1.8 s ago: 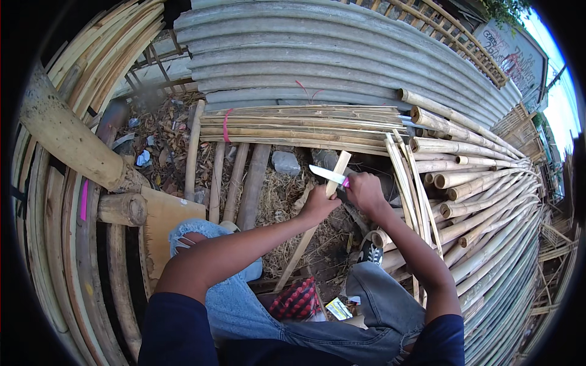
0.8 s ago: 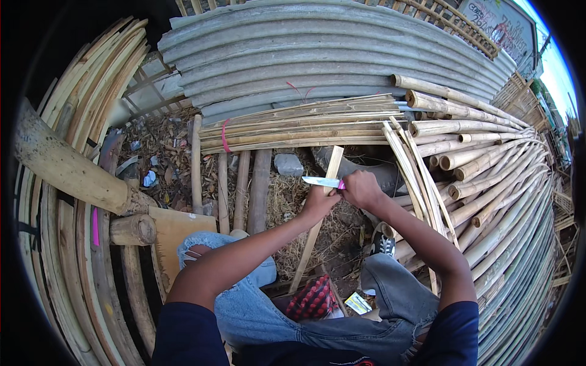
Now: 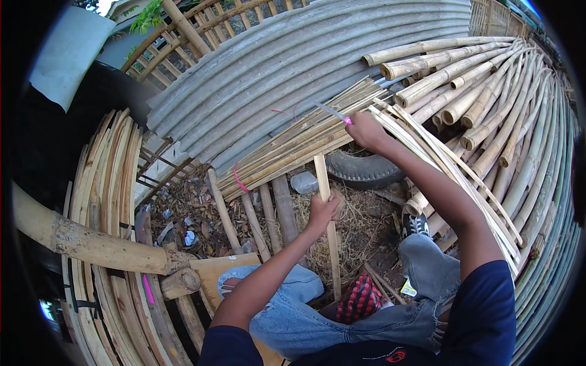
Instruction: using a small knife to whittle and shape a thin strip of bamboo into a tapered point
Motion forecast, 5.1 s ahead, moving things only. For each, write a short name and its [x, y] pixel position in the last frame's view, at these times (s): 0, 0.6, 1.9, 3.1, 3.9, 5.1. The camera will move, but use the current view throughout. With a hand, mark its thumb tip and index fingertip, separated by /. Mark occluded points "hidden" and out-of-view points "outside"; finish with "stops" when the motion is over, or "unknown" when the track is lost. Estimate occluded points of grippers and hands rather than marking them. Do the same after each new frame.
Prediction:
pink-handled knife: [342, 117] [325, 171] [335, 169] [346, 130] [331, 187] [343, 186]
left hand: [339, 199]/[331, 202] [338, 200]/[332, 201] [342, 200]/[334, 202] [339, 200]/[330, 201] [338, 196]/[333, 198] [348, 194]/[344, 195]
right hand: [349, 126]/[356, 130] [339, 177]/[346, 175] [348, 178]/[354, 177] [340, 141]/[348, 154] [341, 185]/[348, 183] [340, 193]/[358, 184]

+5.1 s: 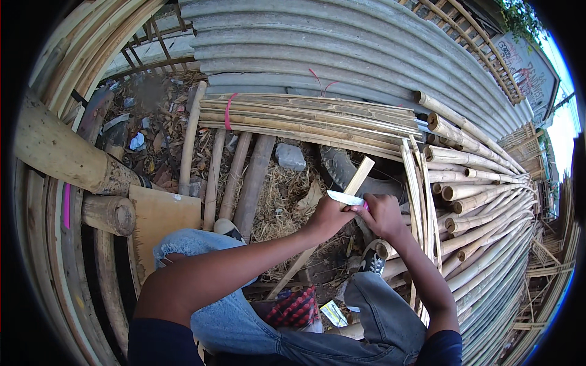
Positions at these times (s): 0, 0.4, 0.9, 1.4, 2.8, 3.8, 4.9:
pink-handled knife: [355, 201] [348, 209] [336, 200] [347, 198] [340, 184] [347, 192] [342, 204]
left hand: [356, 212]/[350, 209] [350, 220]/[350, 215] [336, 217]/[328, 215] [338, 217]/[331, 214] [335, 215]/[328, 212] [333, 215]/[327, 210] [344, 218]/[339, 214]
right hand: [351, 208]/[369, 208] [346, 216]/[364, 212] [339, 202]/[355, 203] [354, 199]/[359, 202] [338, 196]/[357, 202] [351, 197]/[364, 203] [346, 204]/[362, 207]

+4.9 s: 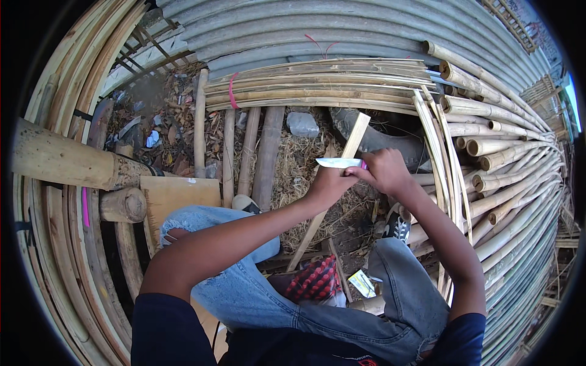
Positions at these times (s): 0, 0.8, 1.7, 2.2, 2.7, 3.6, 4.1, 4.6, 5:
pink-handled knife: [350, 163] [411, 78] [354, 137] [359, 117] [403, 83] [410, 88] [414, 92] [424, 62] [404, 100]
thin flat bamboo strip: [326, 203] [331, 201] [320, 198] [318, 194] [317, 191] [285, 41] outside outside hidden
left hand: [354, 178]/[348, 175] [353, 181]/[344, 180] [342, 173]/[334, 171] [338, 170]/[329, 167] [325, 128]/[329, 154] unknown
right hand: [353, 162]/[374, 165] [409, 91]/[408, 105] [345, 153]/[367, 162] [367, 115]/[380, 133] [404, 83]/[406, 108] [407, 90]/[414, 114] [414, 94]/[419, 117] [424, 76]/[421, 90] [414, 123]/[371, 142]

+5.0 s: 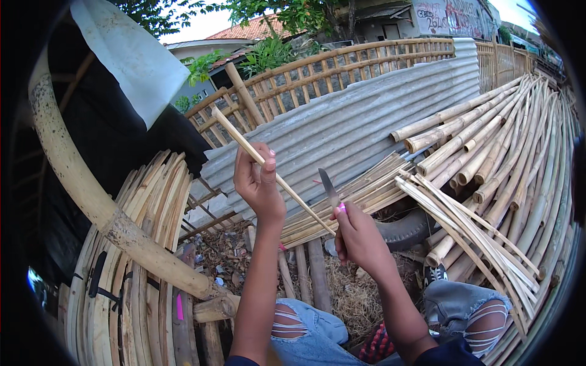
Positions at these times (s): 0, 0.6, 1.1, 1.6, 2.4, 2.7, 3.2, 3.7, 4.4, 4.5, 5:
pink-handled knife: [336, 201] [337, 228] [391, 202] [379, 206] [323, 239] [322, 241] [316, 243] [315, 244] [316, 241] [313, 243] [301, 259]
thin flat bamboo strip: [278, 179] [262, 229] [243, 280] [309, 263] [315, 220] [316, 219] [302, 228] [295, 233] [295, 238] [294, 241] [299, 246]
left hand: [269, 156]/[268, 154] [171, 196]/[184, 166] [100, 280]/[103, 245] [282, 270]/[274, 259] [282, 237]/[282, 186] [280, 241]/[283, 189] [253, 259]/[258, 210] [242, 275]/[249, 226] [270, 252]/[262, 237] [269, 253]/[264, 243] [277, 269]/[274, 255]
right hand: [340, 206]/[336, 220] [345, 232]/[346, 243] [392, 208]/[387, 221] [378, 213]/[382, 223] [320, 247]/[309, 249] [322, 245]/[314, 248] [321, 250]/[316, 248] [308, 260]/[313, 254] [313, 249]/[316, 258] [316, 247]/[318, 259] [310, 264]/[316, 276]

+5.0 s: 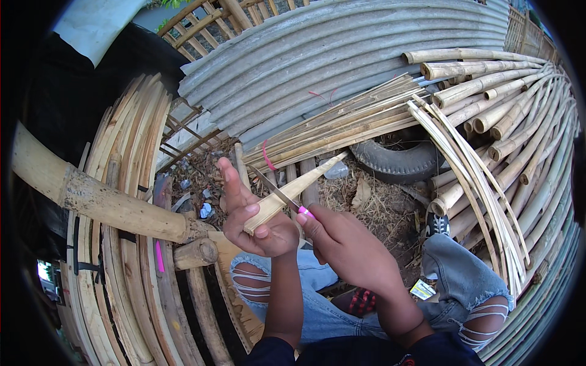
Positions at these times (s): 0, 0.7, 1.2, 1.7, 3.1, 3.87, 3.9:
pink-handled knife: [292, 205] [281, 205] [298, 181] [291, 186] [319, 166] [323, 100] [325, 107]
thin flat bamboo strip: [289, 192] [285, 188] [292, 180] [286, 176] [304, 178] [324, 119] [325, 118]
left hand: [254, 230]/[251, 205] [253, 225]/[252, 196] [259, 215]/[264, 185] [246, 207]/[247, 179] [273, 207]/[278, 179] [311, 79]/[319, 72] [311, 79]/[319, 72]
right hand: [305, 215]/[312, 229] [299, 215]/[307, 227] [311, 199]/[316, 205] [305, 202]/[307, 207] [323, 174]/[330, 183] [333, 119]/[335, 115] [334, 125]/[338, 123]

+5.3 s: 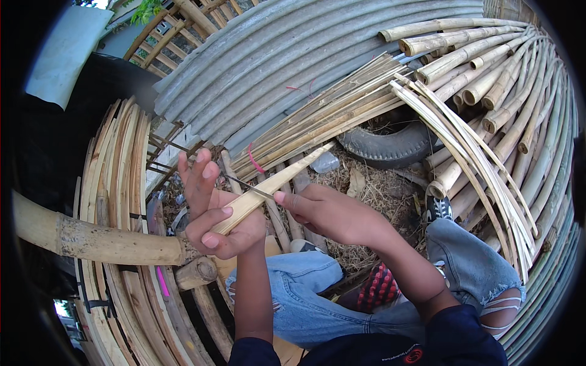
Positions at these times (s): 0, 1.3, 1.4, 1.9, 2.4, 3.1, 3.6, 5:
pink-handled knife: [264, 194] hidden hidden [296, 165] [275, 169] [292, 208] [293, 211] [275, 226]
thin flat bamboo strip: [270, 187] [293, 218] [300, 219] [278, 199] [259, 191] [290, 223] [289, 220] [293, 218]
left hand: [202, 241]/[219, 209] [244, 149]/[267, 131] [252, 137]/[273, 127] [220, 143]/[245, 134] [210, 165]/[233, 157] [252, 288]/[259, 260] [247, 307]/[254, 276] [251, 289]/[256, 269]
right hand: [291, 198]/[295, 203] [307, 145]/[326, 171] [301, 139]/[321, 166] [284, 149]/[306, 175] [273, 156]/[301, 186] [309, 216]/[326, 239] [301, 232]/[304, 224] [306, 219]/[291, 216]

